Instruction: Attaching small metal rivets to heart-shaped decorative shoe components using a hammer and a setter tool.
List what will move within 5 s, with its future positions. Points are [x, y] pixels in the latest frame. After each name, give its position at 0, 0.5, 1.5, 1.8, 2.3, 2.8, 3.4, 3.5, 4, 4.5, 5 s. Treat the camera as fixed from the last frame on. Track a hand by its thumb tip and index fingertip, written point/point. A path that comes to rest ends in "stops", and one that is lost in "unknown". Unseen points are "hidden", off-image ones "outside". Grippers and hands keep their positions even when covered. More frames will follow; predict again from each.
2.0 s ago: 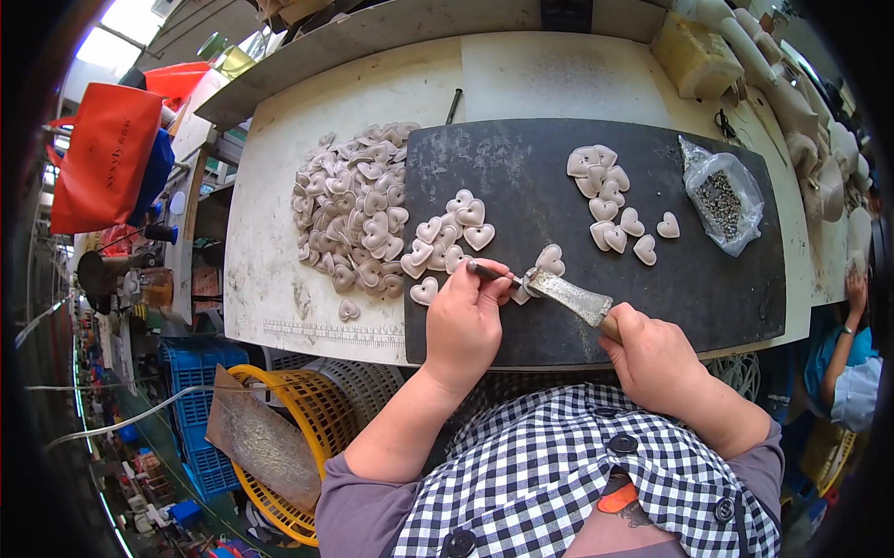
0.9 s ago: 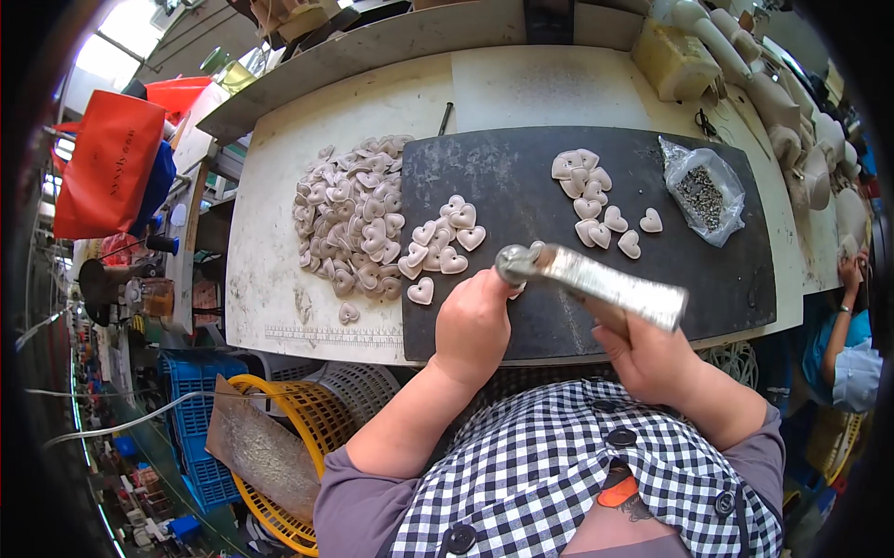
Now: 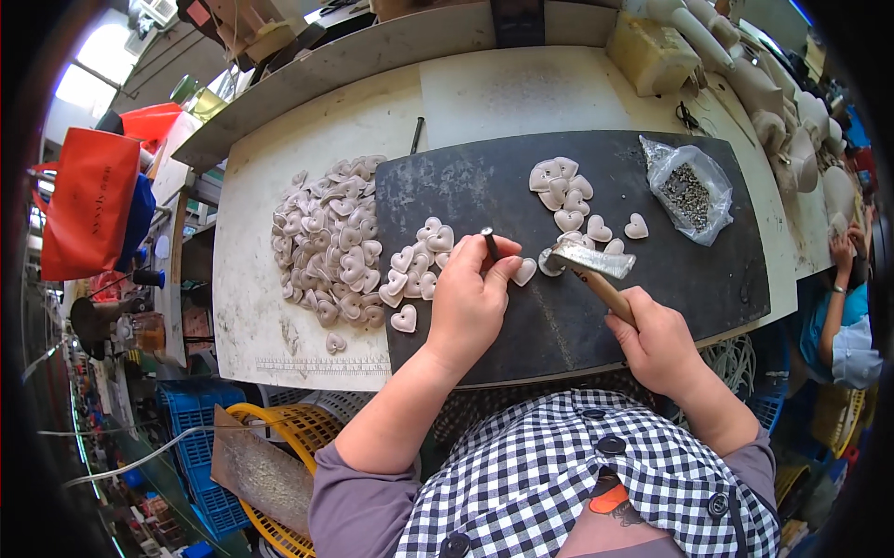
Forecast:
hammer with wooden handle: [591, 275] [583, 285] [586, 279] [589, 269] [601, 260] [658, 225] [695, 230] [696, 228] [697, 223] [695, 224] [593, 264]
dark metal rivet setter rod: [492, 246] [491, 250] [497, 241] [522, 254] [497, 254] [521, 268] [525, 237] [494, 248] [540, 306] [505, 253] [488, 234]
pale pink heart piece: [568, 241] [568, 241] [568, 241] [568, 241] [568, 241] [568, 241] [528, 254] [504, 256] [502, 254] [521, 261] [524, 253]
pale pink heart piece: [583, 244] [583, 244] [583, 244] [583, 244] [583, 244] [583, 244] [545, 250] [521, 251] [551, 294] stops
left hand: [510, 260]/[511, 254] [504, 259]/[505, 250] [496, 259]/[506, 250] [510, 266]/[525, 261] [513, 264]/[498, 261] [510, 269]/[508, 254] [538, 261]/[520, 241] [514, 264]/[499, 247] [562, 316]/[534, 278] [512, 252]/[495, 246] [498, 241]/[498, 227]
right hand: [613, 324]/[621, 309] [602, 329]/[615, 314] [602, 327]/[614, 313] [611, 321]/[617, 306] [613, 314]/[620, 291] [648, 284]/[643, 287] [675, 282]/[666, 284] [676, 282]/[667, 283] [670, 282]/[667, 278] [667, 285]/[667, 278] [616, 311]/[619, 296]

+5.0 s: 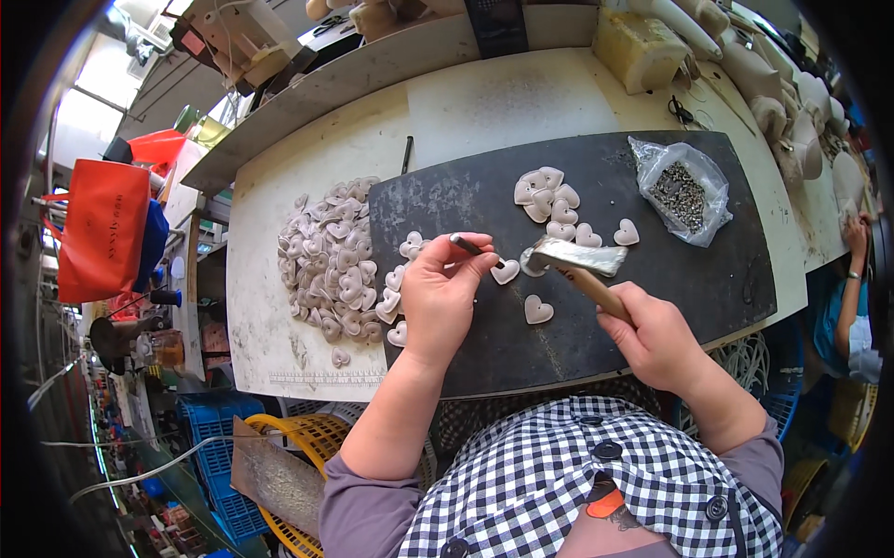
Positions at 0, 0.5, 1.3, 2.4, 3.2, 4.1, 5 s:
hammer with wooden handle: [581, 273] [571, 282] [596, 240] [617, 304] [611, 308] [603, 311] [587, 297]
dark metal rivet setter rod: [475, 250] [485, 257] [507, 250] [500, 293] [505, 268] [531, 286] [485, 295]
left hand: [485, 256]/[484, 242] [489, 256]/[490, 255] [502, 264]/[505, 255] [514, 294]/[514, 293] [522, 277]/[522, 273] [524, 292]/[534, 286] [499, 294]/[501, 286]
right hand: [606, 320]/[609, 305] [589, 329]/[603, 312] [608, 308]/[610, 287] [633, 351]/[639, 337] [628, 356]/[638, 340] [620, 352]/[633, 338] [613, 341]/[622, 321]

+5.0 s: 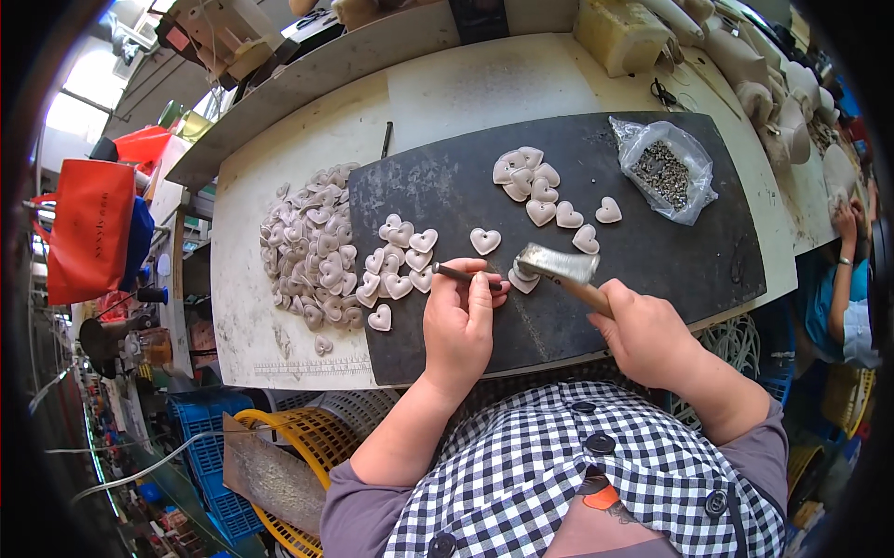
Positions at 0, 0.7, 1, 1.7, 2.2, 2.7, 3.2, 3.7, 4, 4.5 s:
hammer with wooden handle: [570, 276] [661, 213] [658, 209] [663, 212] [660, 209] [659, 212] [551, 296] [562, 297] [547, 299] [555, 298]
dark metal rivet setter rod: [465, 276] [437, 218] [499, 163] [510, 308] [479, 220] [456, 293] [463, 280] [463, 279] [481, 290] [457, 285]
pale pink heart piece: hidden hidden hidden [468, 251] [479, 272] [490, 294] stops
pale pink heart piece: hidden hidden hidden [520, 233] [494, 244] stops
left hand: [479, 275]/[481, 268] [451, 228]/[435, 217] [517, 180]/[491, 165] [523, 306]/[504, 262] [472, 224]/[473, 211] [463, 313]/[458, 291] [471, 284]/[471, 274] [470, 286]/[472, 279] [476, 297]/[482, 283] [462, 289]/[468, 282]
right hand: [598, 320]/[606, 300] [656, 273]/[644, 278] [654, 270]/[643, 276] [655, 273]/[644, 275] [654, 271]/[645, 273] [647, 280]/[641, 280] [580, 341]/[588, 320] [584, 338]/[594, 318] [580, 338]/[588, 318] [581, 340]/[593, 323]

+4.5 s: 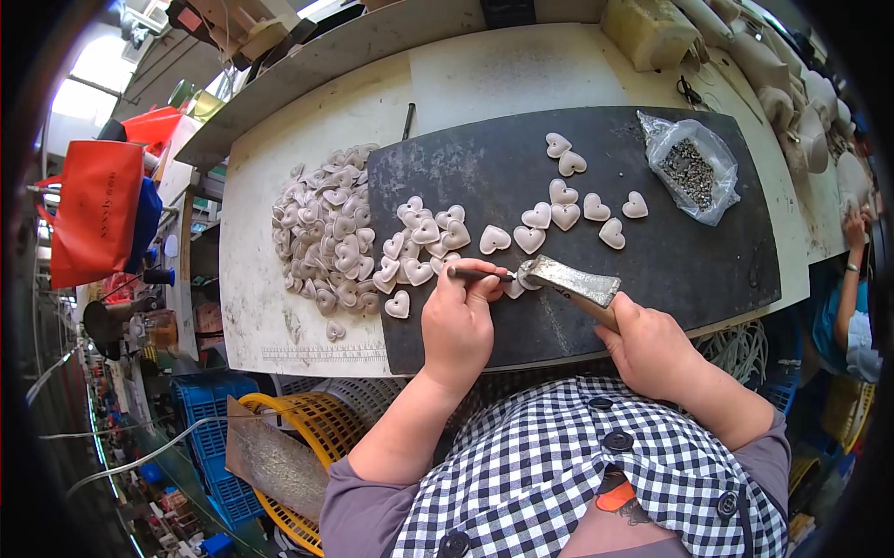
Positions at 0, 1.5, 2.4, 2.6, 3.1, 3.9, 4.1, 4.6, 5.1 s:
hammer with wooden handle: [578, 292] [572, 247] [554, 251] [560, 255] [562, 253] [592, 200] [601, 266] [559, 217] [660, 182]
dark metal rivet setter rod: [479, 273] [502, 242] [462, 223] [466, 225] [466, 231] [501, 224] [482, 228] [434, 238] [516, 212]
left hand: [485, 277]/[491, 270] [484, 248]/[497, 229] [477, 230]/[480, 217] [477, 231]/[480, 221] [478, 232]/[475, 230] [482, 240]/[498, 232] [495, 241]/[494, 236] [456, 243]/[460, 240] [516, 216]/[512, 197]
right hand: [602, 335]/[615, 319] [603, 302]/[611, 287] [586, 298]/[601, 283] [584, 302]/[599, 287] [584, 300]/[600, 286] [612, 277]/[614, 262] [595, 294]/[598, 259] [587, 275]/[598, 268] [653, 245]/[641, 251]

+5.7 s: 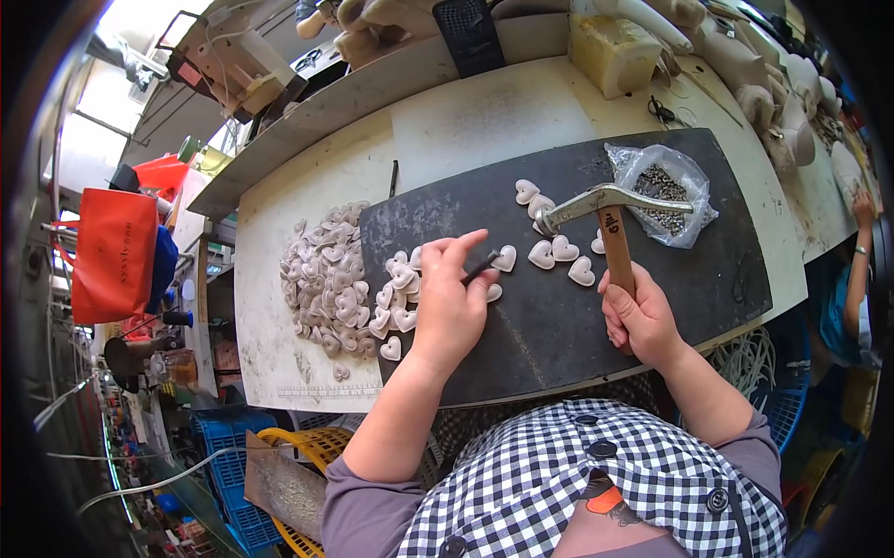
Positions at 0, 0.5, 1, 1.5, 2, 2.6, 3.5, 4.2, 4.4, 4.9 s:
hammer with wooden handle: [612, 220] [553, 305] [546, 284] [548, 298] [548, 300] [569, 313] [561, 261] [559, 267] [562, 256] [567, 224]
dark metal rivet setter rod: [481, 268] [457, 277] [446, 281] [473, 281] [461, 275] [467, 261] [478, 240] [484, 245] [498, 240] [495, 248]
left hand: [486, 275]/[487, 245] [474, 285]/[472, 270] [462, 285]/[462, 272] [467, 282]/[474, 278] [465, 279]/[471, 274] [484, 290]/[485, 285] [485, 248]/[489, 246] [486, 252]/[492, 247] [487, 254]/[496, 246] [497, 258]/[494, 254]
right hand: [610, 287]/[604, 291] [583, 349]/[584, 334] [572, 336]/[578, 319] [572, 344]/[585, 328] [572, 343]/[585, 328] [568, 339]/[572, 312] [586, 309]/[598, 292] [586, 310]/[599, 295] [586, 304]/[599, 290] [587, 286]/[596, 265]

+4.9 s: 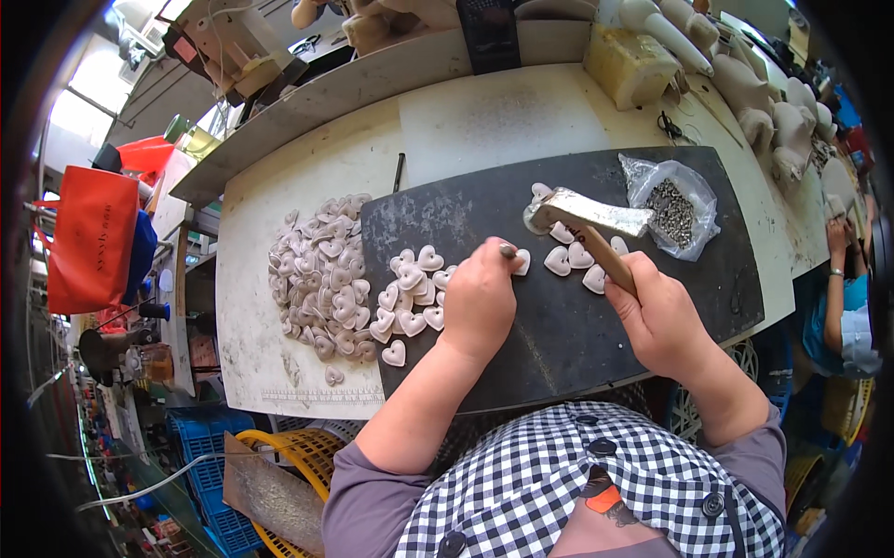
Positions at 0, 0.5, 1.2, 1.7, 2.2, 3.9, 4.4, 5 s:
hammer with wooden handle: [590, 232] [625, 229] [687, 240] [684, 237] [682, 235] [555, 318] stops
dark metal rivet setter rod: [508, 251] [536, 262] [542, 281] [556, 228] [501, 226] [465, 303] [476, 305] [483, 306]
pale pink heart piece: [557, 261] [557, 261] [551, 277] [552, 301] stops
pale pink heart piece: [562, 233] [562, 233] [562, 233] [542, 235] [523, 238] [497, 318] stops
pale pink heart piece: [559, 213] [559, 213] [559, 213] [558, 211] hidden [516, 271] stops
pale pink heart piece: [541, 191] [541, 191] [541, 191] [541, 189] [543, 220] stops
left hand: [511, 261]/[508, 257] [528, 267]/[524, 255] [538, 290]/[538, 276] [568, 223]/[546, 205] [514, 233]/[502, 225] [479, 311]/[475, 299] [478, 309]/[480, 300] [481, 310]/[486, 302]
right hand: [607, 295]/[616, 274] [627, 296]/[629, 294] [674, 297]/[662, 298] [670, 296]/[661, 297] [661, 299]/[658, 295] [585, 364]/[587, 346] stops

